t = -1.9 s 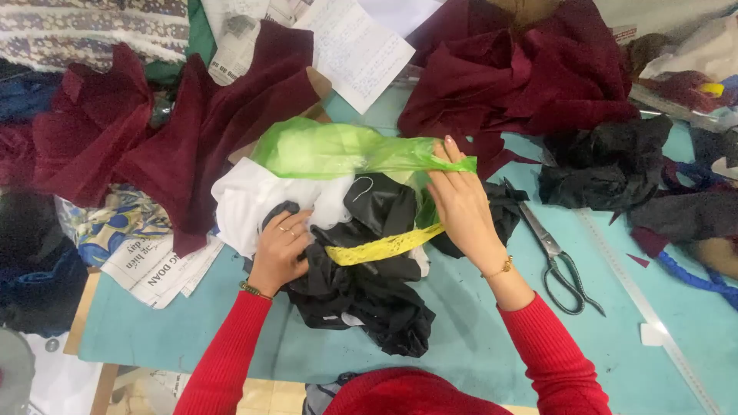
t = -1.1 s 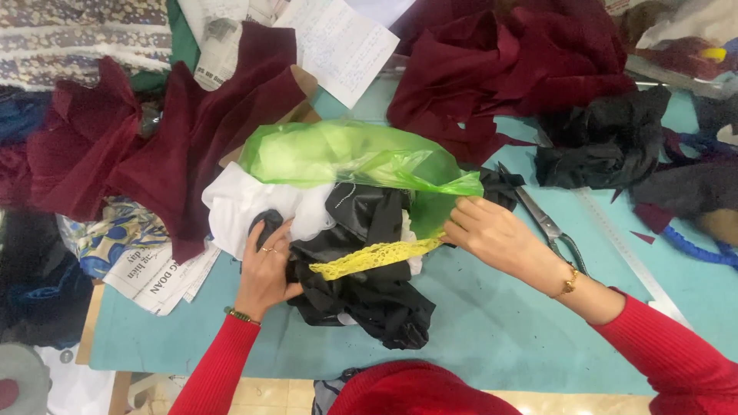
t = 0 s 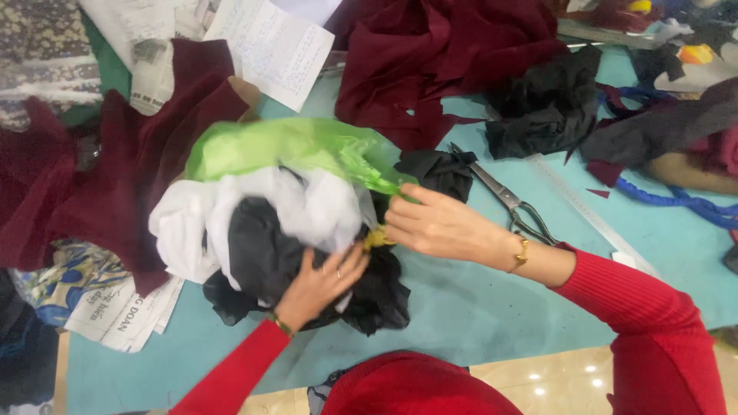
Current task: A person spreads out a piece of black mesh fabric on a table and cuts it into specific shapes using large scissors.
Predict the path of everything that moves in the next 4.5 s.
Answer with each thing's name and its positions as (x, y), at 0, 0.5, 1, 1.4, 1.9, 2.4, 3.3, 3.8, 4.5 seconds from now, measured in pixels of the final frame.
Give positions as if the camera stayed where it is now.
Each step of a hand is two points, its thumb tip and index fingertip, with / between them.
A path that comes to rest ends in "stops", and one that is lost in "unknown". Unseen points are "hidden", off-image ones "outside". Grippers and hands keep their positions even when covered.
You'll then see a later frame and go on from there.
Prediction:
green plastic bag: (294, 150) (298, 145) (303, 155) (313, 143) (313, 143) (317, 167) (294, 185) (272, 310) outside
white fabric bundle: (236, 219) (213, 217) (214, 231) (214, 231) (268, 215) (266, 175) (224, 241) (208, 386) outside
bundle of black fabric scraps: (311, 271) (283, 251) (296, 263) (348, 248) (372, 241) (350, 194) (316, 184) (231, 382) outside
yellow lace strip: (375, 237) (399, 200) (404, 257) (414, 245) hidden hidden (345, 282) outside outside
small black fabric scrap: (438, 173) (438, 173) (421, 190) (435, 231) (391, 259) (369, 176) hidden hidden hidden
left hand: (344, 270)/(366, 260) (378, 151)/(382, 139) (376, 209)/(382, 182) (235, 301)/(221, 295) (293, 261)/(270, 243) (264, 269)/(255, 253) (359, 299)/(322, 256) outside outside
right hand: (387, 226)/(397, 227) (342, 243)/(343, 243) (421, 197)/(437, 161) (425, 250)/(421, 238) (376, 269)/(381, 243) (325, 201)/(307, 182) (284, 226)/(288, 215) (259, 361)/(282, 351) outside

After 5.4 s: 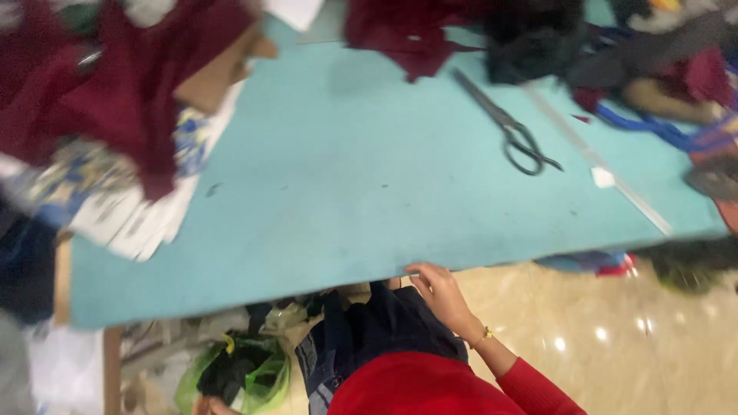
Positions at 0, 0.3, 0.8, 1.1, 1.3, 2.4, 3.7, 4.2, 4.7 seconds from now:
long metal ruler: (597, 159) (597, 159) (597, 159) (592, 163) (593, 160) (647, 152) (657, 119) stops
large black-handled scissors: (507, 124) (507, 124) (507, 124) (507, 124) (507, 124) (507, 124) (587, 98) (575, 94) (575, 94)
large black mesh fabric: (533, 40) (533, 40) (533, 40) (533, 40) (533, 40) (533, 40) (533, 40) (556, 16) (375, 146)
left hand: (212, 385)/(198, 384) (345, 272)/(326, 250) (433, 198)/(420, 168) (433, 192)/(420, 162) (436, 192)/(415, 162) (333, 195)/(302, 181) (285, 175)/(253, 168) (293, 172)/(259, 171) (326, 156)/(328, 137)
right hand: (411, 278)/(404, 270) (497, 237)/(500, 221) (602, 187)/(623, 177) (596, 183)/(613, 173) (598, 181)/(619, 179) (632, 139)/(643, 139) (580, 102)/(599, 98) (568, 32)/(599, 21) (483, 168)/(464, 143)

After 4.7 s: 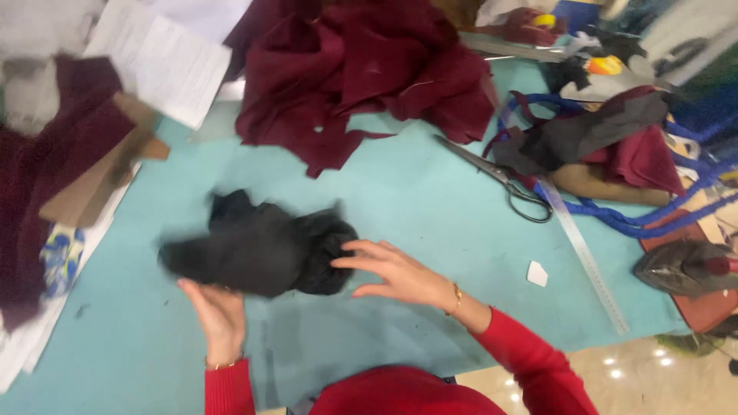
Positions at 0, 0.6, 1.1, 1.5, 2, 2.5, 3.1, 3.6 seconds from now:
large black mesh fabric: (265, 248) (252, 262) (133, 339) (152, 319) (189, 314) (199, 352) (101, 386) (40, 366)
left hand: (179, 283)/(202, 248) (169, 309)/(186, 303) (174, 329)/(120, 330) (195, 294)/(186, 287) (249, 240)/(243, 216) (267, 218)/(231, 173) (263, 172)/(271, 168) (167, 106)/(174, 125)
right hand: (354, 294)/(334, 264) (548, 259)/(551, 246) (242, 294)/(235, 260) (174, 315)/(161, 275) (399, 130)/(411, 146) (436, 136)/(426, 110) (290, 146)/(273, 132) (269, 74)/(258, 77)

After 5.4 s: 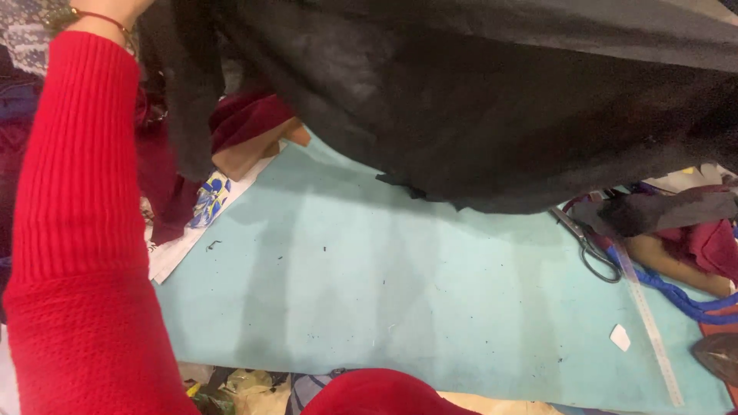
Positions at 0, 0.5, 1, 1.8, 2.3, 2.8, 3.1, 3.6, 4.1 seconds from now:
large black mesh fabric: hidden hidden (399, 155) (357, 234) (359, 248) (349, 254) (353, 252) (343, 262) (361, 263)

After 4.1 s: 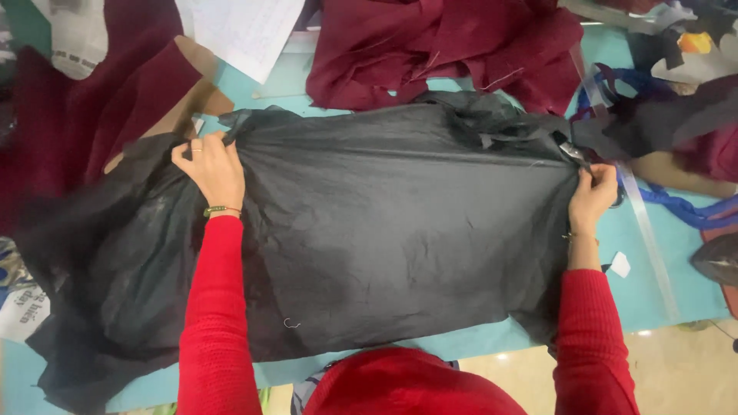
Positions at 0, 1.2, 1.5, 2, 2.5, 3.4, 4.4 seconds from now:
large black mesh fabric: (340, 236) (351, 222) (357, 214) (382, 215) (412, 210) (395, 211) (348, 234)
left hand: (229, 143)/(223, 140) (317, 273)/(299, 244) (314, 275)/(296, 246) (463, 301)/(467, 268) (528, 291)/(544, 260) (527, 291)/(542, 263) (240, 293)/(200, 286)
right hand: (586, 169)/(590, 171) (507, 264)/(535, 247) (590, 301)/(635, 304) (609, 328)/(610, 332) (586, 389)/(589, 385) (587, 386)/(597, 386) (592, 219)/(602, 220)

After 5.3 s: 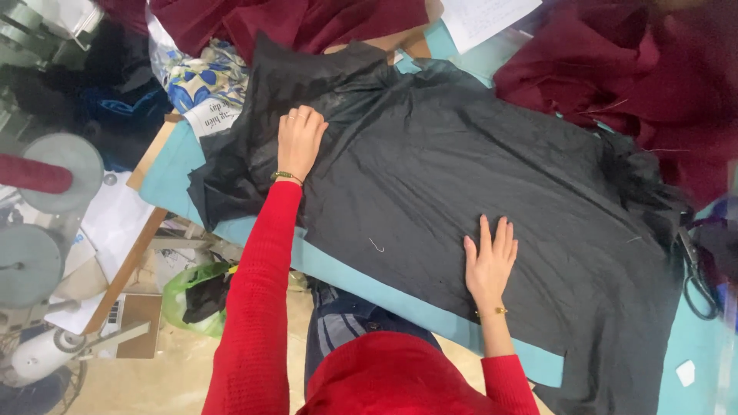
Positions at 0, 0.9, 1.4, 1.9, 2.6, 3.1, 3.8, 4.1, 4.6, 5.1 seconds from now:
large black mesh fabric: (450, 196) (439, 198) (459, 204) (468, 201) (460, 199) (460, 199) (460, 199) (449, 190) (459, 197) (466, 198)
dark gray fabric strip: outside outside outside outside outside (636, 284) (515, 240) (485, 232) (495, 233) (492, 226)
left hand: (329, 124)/(319, 124) (338, 244)/(329, 216) (472, 313)/(493, 280) (441, 302)/(455, 268) (442, 294)/(444, 266) (511, 267)/(536, 281) (422, 215)/(435, 212) (373, 207)/(380, 202) (379, 210)/(386, 211) (375, 207)/(369, 210)
right hand: (466, 239)/(485, 218) (613, 274)/(641, 265) (655, 319)/(675, 311) (676, 319)/(704, 312) outside (548, 295)/(556, 321) (625, 337)/(628, 329) (663, 360)/(684, 371) (676, 364)/(672, 375) (619, 297)/(624, 292)

